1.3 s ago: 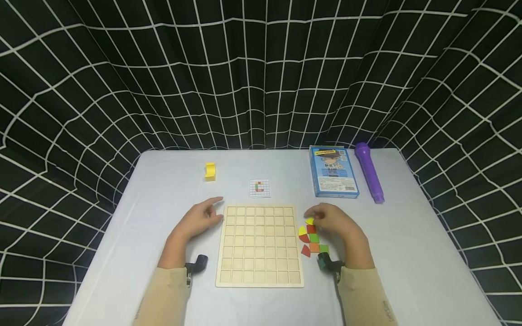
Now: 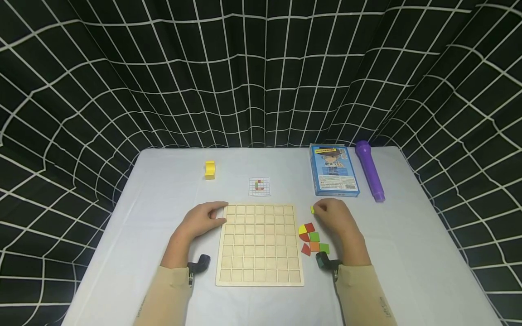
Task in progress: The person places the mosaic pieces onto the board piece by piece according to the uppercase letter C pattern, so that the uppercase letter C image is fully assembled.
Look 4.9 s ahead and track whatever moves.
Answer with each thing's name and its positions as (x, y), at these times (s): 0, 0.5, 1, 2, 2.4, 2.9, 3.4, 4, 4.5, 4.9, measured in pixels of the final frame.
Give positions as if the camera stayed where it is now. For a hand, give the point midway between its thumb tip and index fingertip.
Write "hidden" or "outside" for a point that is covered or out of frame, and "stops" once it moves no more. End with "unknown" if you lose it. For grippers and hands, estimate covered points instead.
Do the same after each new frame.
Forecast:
yellow quarter-circle tile: (312, 210) (317, 209) (314, 204) (275, 212) (270, 218) stops
right hand: (321, 209) (321, 211) (317, 206) (278, 213) (273, 219) (273, 221) (274, 219) (299, 213) (316, 225) (317, 227)

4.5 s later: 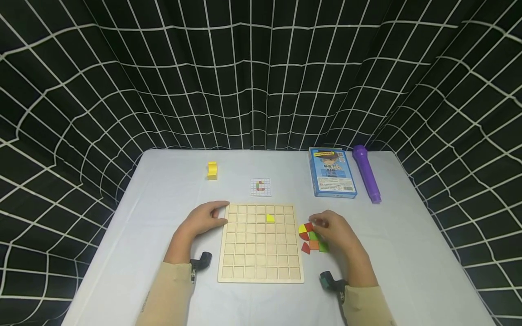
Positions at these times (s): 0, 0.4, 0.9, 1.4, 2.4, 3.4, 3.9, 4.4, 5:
red square tile: (309, 226) (309, 226) (308, 223) (302, 209) (261, 215) stops
yellow quarter-circle tile: (302, 228) (302, 228) (302, 228) (302, 228) (302, 228) (302, 228) (302, 228) (302, 226) (295, 211)
right hand: (316, 224) (316, 226) (316, 224) (309, 210) (269, 216) (293, 214) (310, 228) (309, 227) (305, 211)

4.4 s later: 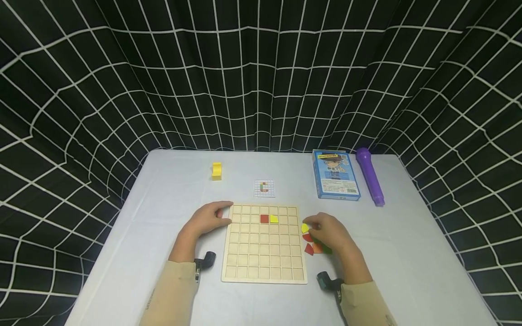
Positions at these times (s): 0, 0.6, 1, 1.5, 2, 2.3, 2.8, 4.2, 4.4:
yellow quarter-circle tile: (306, 227) (299, 212) (283, 208) (264, 212) (256, 218) stops
right hand: (312, 228) (309, 212) (293, 209) (272, 212) (265, 219) (262, 220) (266, 213) (321, 233) (322, 237)

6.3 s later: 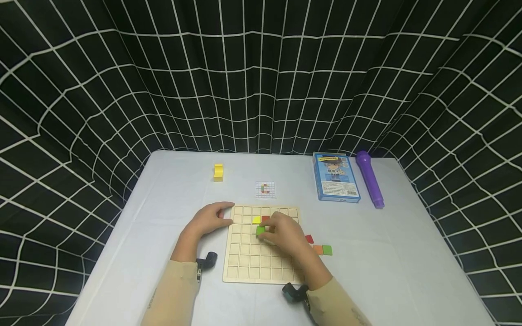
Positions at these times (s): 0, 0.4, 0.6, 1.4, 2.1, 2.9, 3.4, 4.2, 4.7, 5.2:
green square tile: (327, 250) (327, 250) (327, 250) (328, 250) (328, 249) (302, 237) (270, 237) (254, 241) stops
right hand: (264, 232) (260, 233) (260, 232) (295, 239) (330, 252) (305, 238) (274, 237) (260, 243) (264, 242) (291, 241)

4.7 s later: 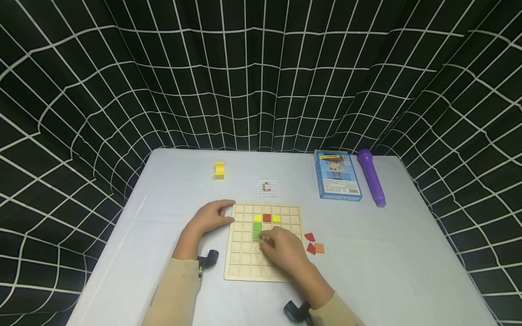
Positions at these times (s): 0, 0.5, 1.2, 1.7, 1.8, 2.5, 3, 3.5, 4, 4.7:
red quarter-circle tile: (310, 236) (310, 237) (310, 237) (304, 233) (297, 233) (260, 248) stops
right hand: (265, 241) (292, 239) (318, 238) (309, 234) (303, 235) (266, 250) (262, 251) (269, 250) (314, 247) (329, 253)

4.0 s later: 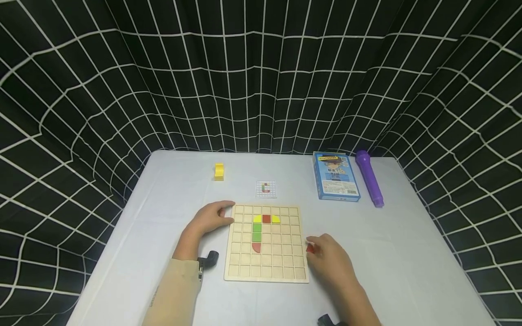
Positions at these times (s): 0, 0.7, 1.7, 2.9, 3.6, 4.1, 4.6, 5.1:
orange square tile: (319, 249) (319, 250) (274, 244) (267, 248) stops
red quarter-circle tile: (310, 248) (310, 248) hidden hidden (312, 245) (309, 242) (281, 249) (276, 249)
right hand: (313, 248) (328, 253) (282, 246) (300, 245) (315, 249) (310, 245) (284, 253) (281, 249)

